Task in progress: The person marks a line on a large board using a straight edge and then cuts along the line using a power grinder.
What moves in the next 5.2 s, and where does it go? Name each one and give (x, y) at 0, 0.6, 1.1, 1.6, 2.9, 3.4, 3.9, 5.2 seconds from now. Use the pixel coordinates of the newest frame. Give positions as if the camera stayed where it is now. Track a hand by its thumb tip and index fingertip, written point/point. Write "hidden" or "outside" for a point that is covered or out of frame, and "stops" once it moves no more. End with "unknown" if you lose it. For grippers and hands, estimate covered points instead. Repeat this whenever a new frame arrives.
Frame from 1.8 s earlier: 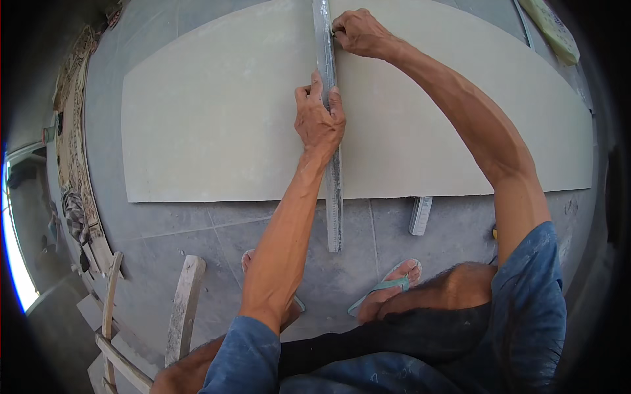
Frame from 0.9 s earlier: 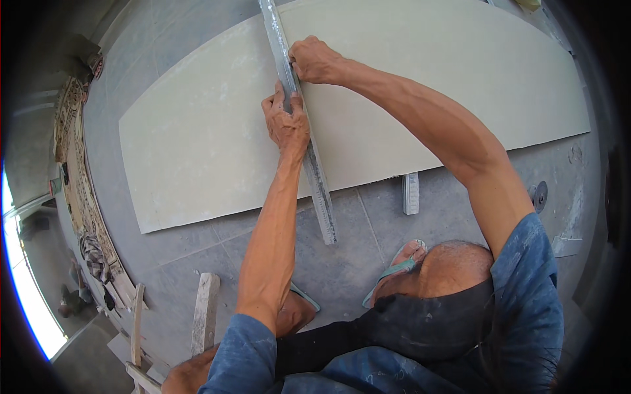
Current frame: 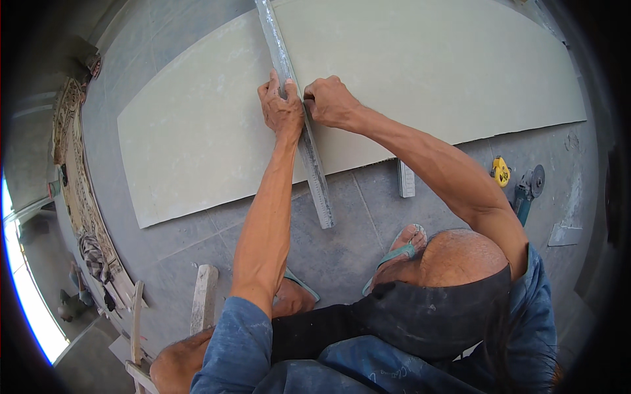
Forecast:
metal straight edge: (295, 108) (291, 99) (351, 48) (587, 157) (572, 215) stops
small marking tool: (307, 99) (350, 207) (354, 190) (505, 218) hidden hidden hidden (457, 350)
teal angle grinder: (525, 199) (525, 199) (525, 199) (525, 199) (525, 199) (553, 198) (253, 32) (234, 52)
left hand: (289, 81)/(271, 72) (291, 82)/(268, 75) (367, 69)/(330, 47) (260, 147)/(265, 129) (171, 112)/(166, 108) (338, 54)/(336, 74) (235, 9)/(241, 16) (247, 133)/(270, 99)
right hand: (313, 102)/(313, 102) (355, 212)/(356, 211) (358, 203)/(356, 198) (518, 223)/(518, 222) (509, 230)/(517, 232) (536, 253)/(540, 250) (260, 107)/(292, 84) (245, 138)/(271, 101)

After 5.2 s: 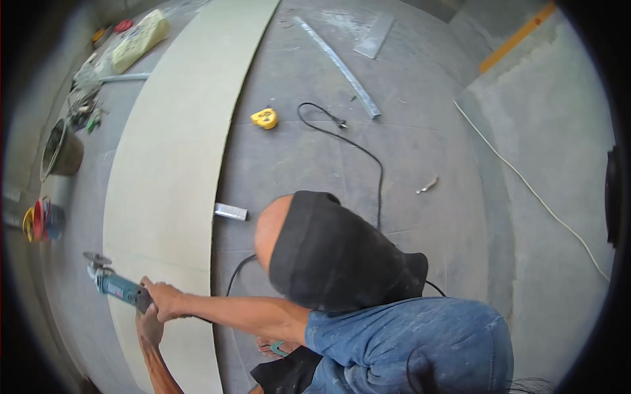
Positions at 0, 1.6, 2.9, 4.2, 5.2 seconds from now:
teal angle grinder: (118, 286) hidden (110, 356) (106, 358) hidden
left hand: (155, 306)/(149, 283) outside (94, 376)/(96, 371) (90, 377)/(90, 378) unknown

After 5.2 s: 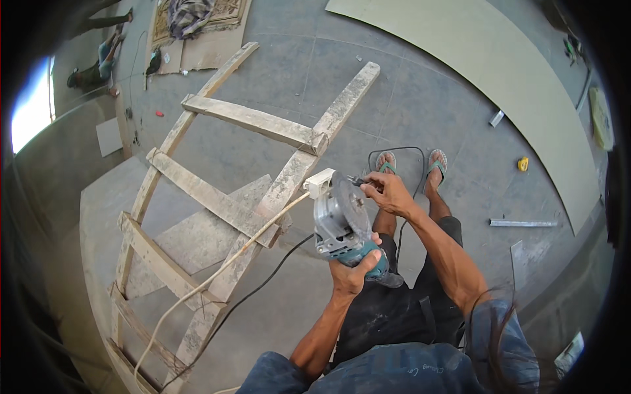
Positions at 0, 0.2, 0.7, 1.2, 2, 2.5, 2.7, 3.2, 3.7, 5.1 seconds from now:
teal angle grinder: (355, 241) (339, 269) (334, 265) (340, 263) (345, 263) (340, 264) (340, 263) (340, 261) (337, 259) (328, 261)
white power strip: (319, 182) (319, 182) (318, 182) (319, 180) (320, 181) (314, 181) stops
left hand: (379, 255)/(370, 231) (356, 276)/(342, 250) (343, 274)/(334, 249) (348, 272)/(340, 248) (352, 271)/(346, 248) (349, 272)/(343, 249) (349, 272)/(344, 249) (347, 269)/(342, 247) (346, 268)/(340, 247) (339, 270)/(332, 248)
right hand: (366, 187)/(368, 184) (341, 193)/(342, 191) (328, 198)/(330, 195) (334, 198)/(332, 192) (333, 199)/(334, 193) (328, 196)/(328, 190) (324, 195)/(323, 190) (318, 195)/(318, 190) stops

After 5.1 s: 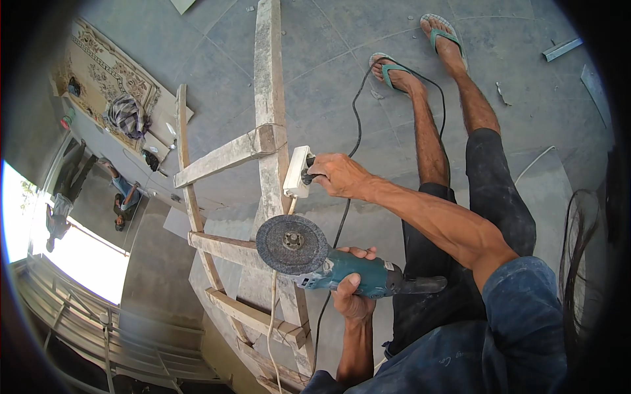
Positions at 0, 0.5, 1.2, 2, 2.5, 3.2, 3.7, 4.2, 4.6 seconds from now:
teal angle grinder: (342, 270) (346, 273) (352, 274) (350, 277) (346, 267) (313, 245) (293, 215) (291, 215) (287, 215)
white power strip: (298, 171) (300, 171) (299, 169) (291, 153) (291, 155) stops
left hand: (356, 278)/(346, 247) (358, 280)/(350, 251) (366, 283)/(355, 251) (366, 287)/(354, 253) (362, 278)/(354, 246) (318, 246)/(311, 219) (287, 210)/(289, 194) (281, 211)/(284, 195) (277, 210)/(281, 193)
right hand: (318, 181)/(313, 175) (321, 183)/(317, 172) (305, 190)/(312, 175) (298, 175)/(299, 160) (313, 167)/(305, 163) (311, 166)/(301, 160) (310, 165)/(299, 160) (313, 165)/(305, 160) (304, 158)/(299, 156)

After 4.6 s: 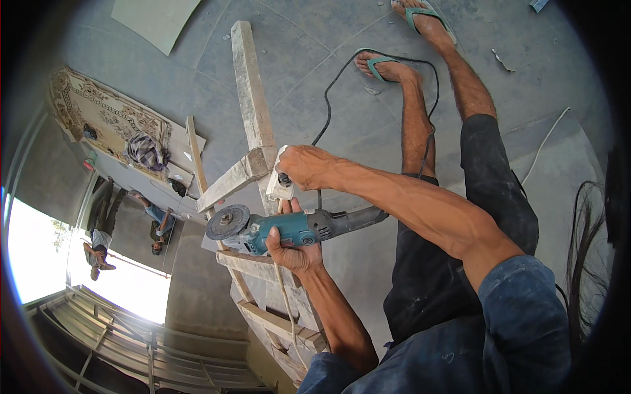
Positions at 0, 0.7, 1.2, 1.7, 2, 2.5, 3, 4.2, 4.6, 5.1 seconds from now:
teal angle grinder: (286, 230) (282, 230) (283, 230) (282, 230) (281, 230) (285, 232) (280, 233) outside hidden hidden
white power strip: (280, 175) (279, 174) (279, 174) (278, 174) (278, 174) (274, 176) (279, 175) (237, 243) hidden hidden
left hand: (273, 228)/(280, 210) (269, 229)/(275, 213) (270, 229)/(278, 213) (268, 229)/(276, 211) (268, 228)/(277, 212) (277, 229)/(282, 208) (267, 235)/(274, 212) outside unknown
right hand: (297, 173)/(293, 172) (304, 181)/(298, 178) (305, 181)/(297, 178) (304, 180)/(297, 177) (302, 183)/(297, 179) (299, 184)/(294, 178) (303, 180)/(298, 175) (299, 50)/outside unknown

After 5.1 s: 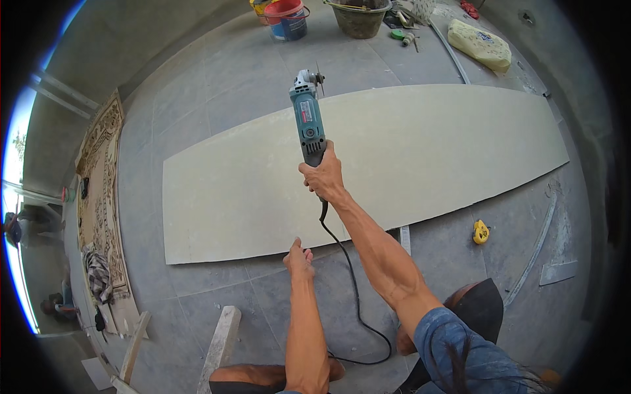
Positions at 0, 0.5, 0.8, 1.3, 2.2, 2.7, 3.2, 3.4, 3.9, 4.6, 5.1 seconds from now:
large pale board: (380, 161) (361, 161) stops
left hand: (295, 237)/(298, 244) (301, 238)/(305, 234) (305, 235)/(310, 229) stops
right hand: (304, 166)/(317, 150) (297, 154)/(308, 143) stops

